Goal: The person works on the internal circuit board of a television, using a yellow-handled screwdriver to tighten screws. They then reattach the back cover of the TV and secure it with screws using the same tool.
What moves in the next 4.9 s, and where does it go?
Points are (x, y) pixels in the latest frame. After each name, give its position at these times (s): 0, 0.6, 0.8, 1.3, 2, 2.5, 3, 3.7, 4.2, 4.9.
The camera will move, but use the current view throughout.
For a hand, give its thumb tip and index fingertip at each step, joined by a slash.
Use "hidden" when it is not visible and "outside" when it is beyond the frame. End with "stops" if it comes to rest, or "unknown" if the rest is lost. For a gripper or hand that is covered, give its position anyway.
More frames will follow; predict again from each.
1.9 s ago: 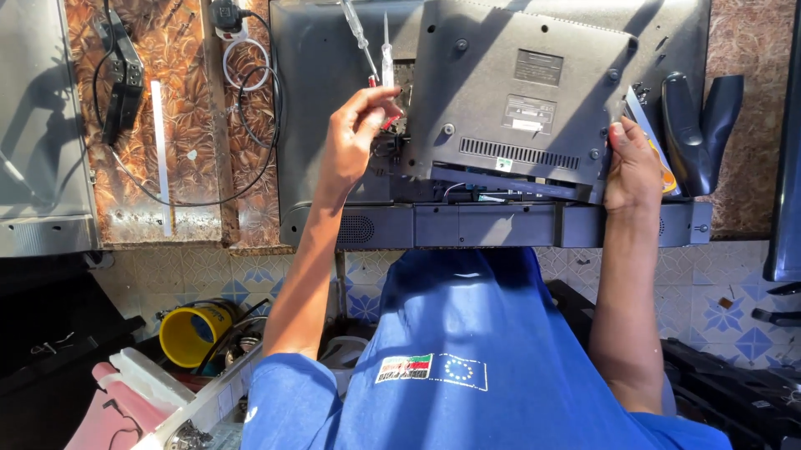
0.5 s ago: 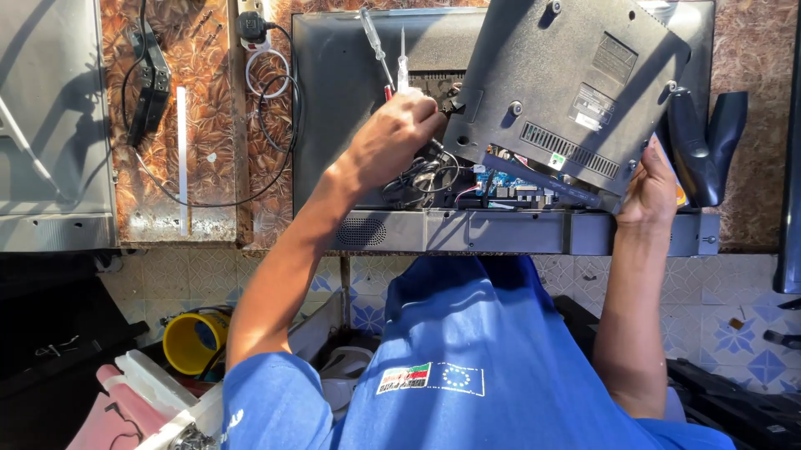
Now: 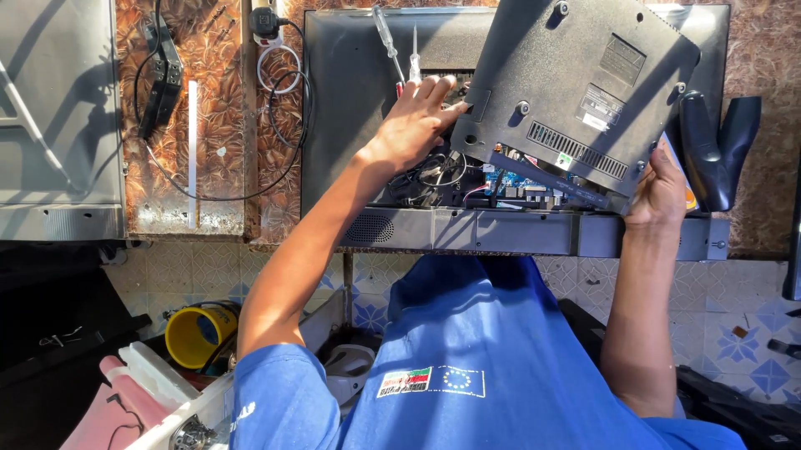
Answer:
dark grey TV back cover: (581, 100) (583, 101) (583, 98) (589, 100) (581, 99) (583, 106) (534, 126) (521, 101) (524, 90) (488, 96)
black bundled power cord with plug: (438, 170) (357, 161) (346, 168) (346, 167) (346, 167) (337, 163) (310, 166) (290, 169) (275, 173) (282, 171)
red battery: hidden (433, 121) (433, 121) (433, 121) (375, 89) (369, 96) stops
left hand: (432, 137)/(466, 103) (293, 132)/(280, 109) (285, 155)/(268, 140) (399, 139)/(426, 133) (360, 100)/(371, 86) (399, 207)/(390, 192) (397, 183)/(408, 182) (397, 177)/(407, 187) (400, 174)/(374, 188) (407, 170)/(371, 179)
right hand: (659, 148)/(650, 123) (658, 148)/(649, 124) (657, 146)/(648, 121) (661, 147)/(652, 122) (659, 149)/(653, 124) (662, 146)/(655, 120) (632, 100)/(623, 89) (609, 75)/(622, 60) (611, 73)/(627, 59) (591, 67)/(589, 53)

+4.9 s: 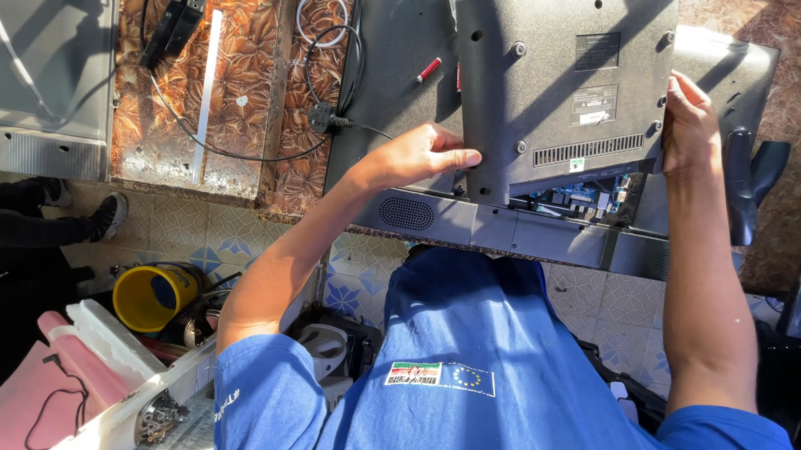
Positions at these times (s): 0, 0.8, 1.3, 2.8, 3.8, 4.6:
dark grey TV back cover: (567, 93) (623, 98) (589, 99) (587, 135) (558, 138) (559, 133)
black bundled power cord with plug: (386, 136) (465, 150) (447, 172) (428, 188) (425, 171) (425, 171)
left hand: (481, 158)/(435, 160) (472, 161)/(478, 143) (472, 156)/(464, 164) (489, 163)/(472, 172) (467, 93)/(470, 82) (457, 76)/(488, 43)
right hand: (666, 83)/(662, 68) (700, 102)/(688, 94) (677, 106)/(674, 87) (681, 156)/(662, 158) (661, 153)/(662, 145) (660, 153)/(667, 142)

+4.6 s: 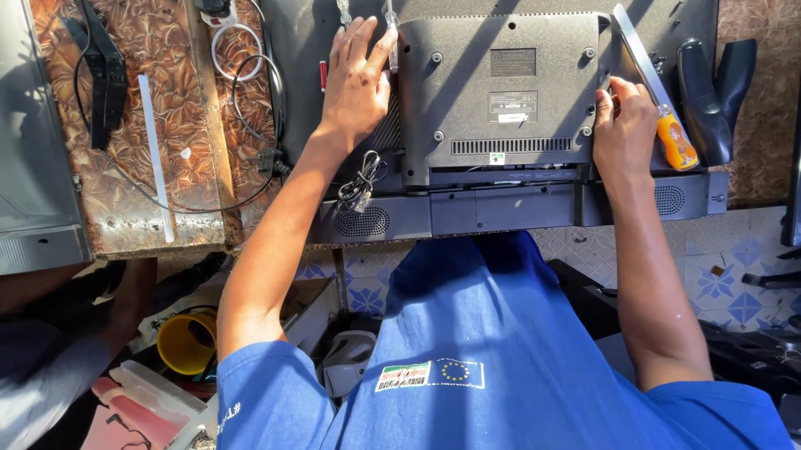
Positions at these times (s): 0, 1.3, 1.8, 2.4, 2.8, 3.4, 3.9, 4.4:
left hand: (378, 73)/(395, 32) (426, 190)/(405, 164) (471, 199)/(467, 194) (455, 201)/(460, 194) (452, 200)/(463, 180) (439, 174)/(432, 138) (437, 175)/(433, 135) (445, 173)/(435, 133)
right hand: (605, 93)/(611, 79) (593, 102)/(605, 81) (599, 97)/(611, 73) (589, 107)/(605, 76) (591, 106)/(611, 74) (603, 99)/(613, 77) (599, 133)/(605, 102) (605, 163)/(593, 151)

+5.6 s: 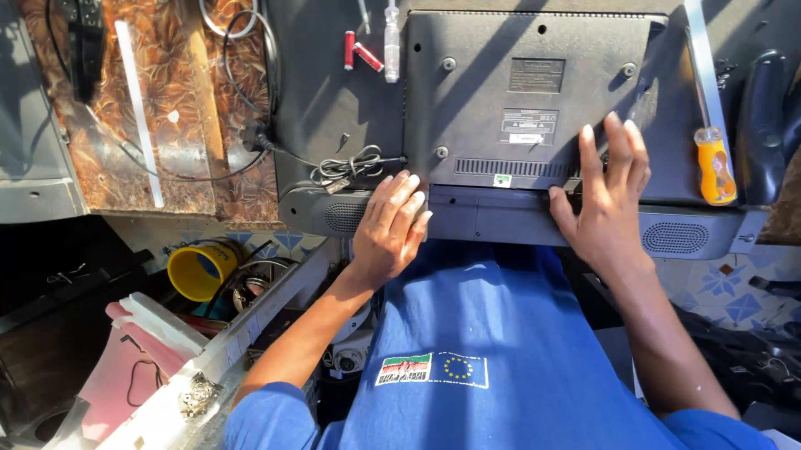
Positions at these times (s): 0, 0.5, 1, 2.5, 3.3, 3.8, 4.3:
dark grey TV back cover: (523, 105) (520, 100) (506, 104) (521, 104) stops
yellow-handled screwdriver: (711, 150) (711, 150) (711, 150) (665, 174) (589, 253) (607, 285) (626, 298)
small black screw: (344, 139) (344, 139) (344, 139) (344, 139) (413, 183) (448, 208) (474, 220)
left hand: (426, 211)/(422, 195) (463, 175)/(448, 122) (454, 170)/(451, 120) (301, 150)/(316, 128) (414, 178)/(408, 174) (444, 211)/(447, 205) (471, 227)/(477, 216)
right hand: (554, 186)/(585, 132) (514, 120)/(553, 47) (518, 116)/(561, 49) (659, 192)/(701, 188) (607, 281)/(640, 269) (645, 309)/(657, 299) (657, 323)/(669, 313)

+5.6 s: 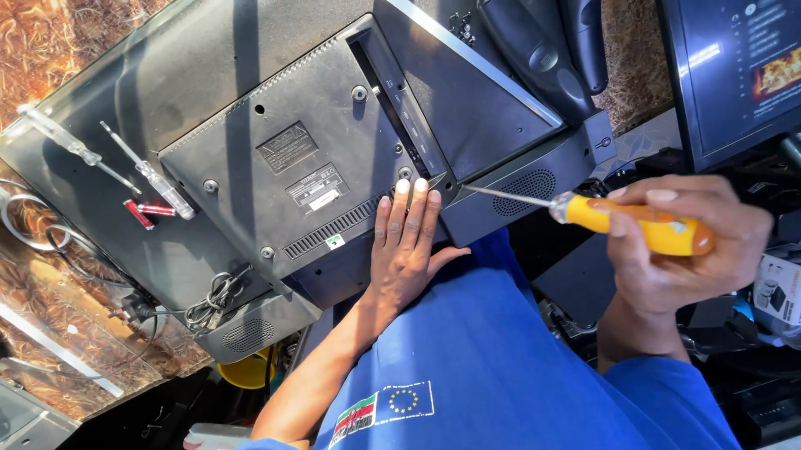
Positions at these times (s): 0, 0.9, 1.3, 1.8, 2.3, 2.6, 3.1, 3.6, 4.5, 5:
yellow-handled screwdriver: (586, 212) (489, 254) (486, 257) (514, 240) (503, 245) (516, 236) (522, 236) (561, 257) (580, 287) (587, 271)
small black screw: (464, 186) (435, 208) (430, 211) (434, 208) (438, 208) (436, 204) (437, 204) hidden hidden hidden
left hand: (475, 247)/(435, 194) (475, 249)/(436, 195) (475, 249)/(434, 196) (474, 250)/(434, 198) (474, 252)/(435, 198) (474, 251)/(435, 198) (474, 250)/(436, 197) (441, 233)/(424, 205) (434, 235)/(444, 224) (476, 265)/(447, 201)
right hand: (623, 208)/(661, 196) (500, 281)/(486, 275) (508, 301)/(481, 283) (527, 271)/(533, 251) (526, 278)/(513, 266) (562, 257)/(529, 249) (554, 262)/(532, 249) (615, 300)/(607, 267) (618, 317)/(635, 282) (599, 287)/(634, 280)

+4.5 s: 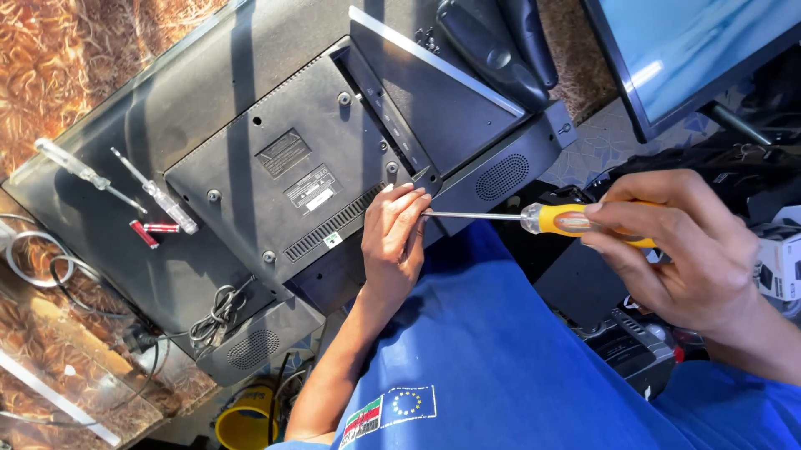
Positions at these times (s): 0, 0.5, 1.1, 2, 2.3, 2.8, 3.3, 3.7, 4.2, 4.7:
yellow-handled screwdriver: (551, 219) (556, 208) (500, 195) (466, 216) (474, 211) (474, 201) (465, 200) (472, 198) (617, 166) (678, 85)
left hand: (420, 212)/(428, 199) (465, 248)/(429, 186) (460, 236)/(421, 184) (454, 236)/(417, 185) (457, 237)/(418, 186) (458, 237)/(418, 184) (459, 237)/(419, 184) (461, 238)/(420, 184) (404, 166)/(430, 142) (406, 31)/(413, 27)
right hand: (587, 238)/(594, 202) (569, 222)/(596, 206) (500, 206)/(518, 203) (511, 237)/(443, 230) (543, 243)/(457, 227) (507, 214)/(460, 201) (489, 228)/(442, 206) (537, 210)/(468, 212) (672, 178)/(716, 162) (741, 87)/(765, 82)

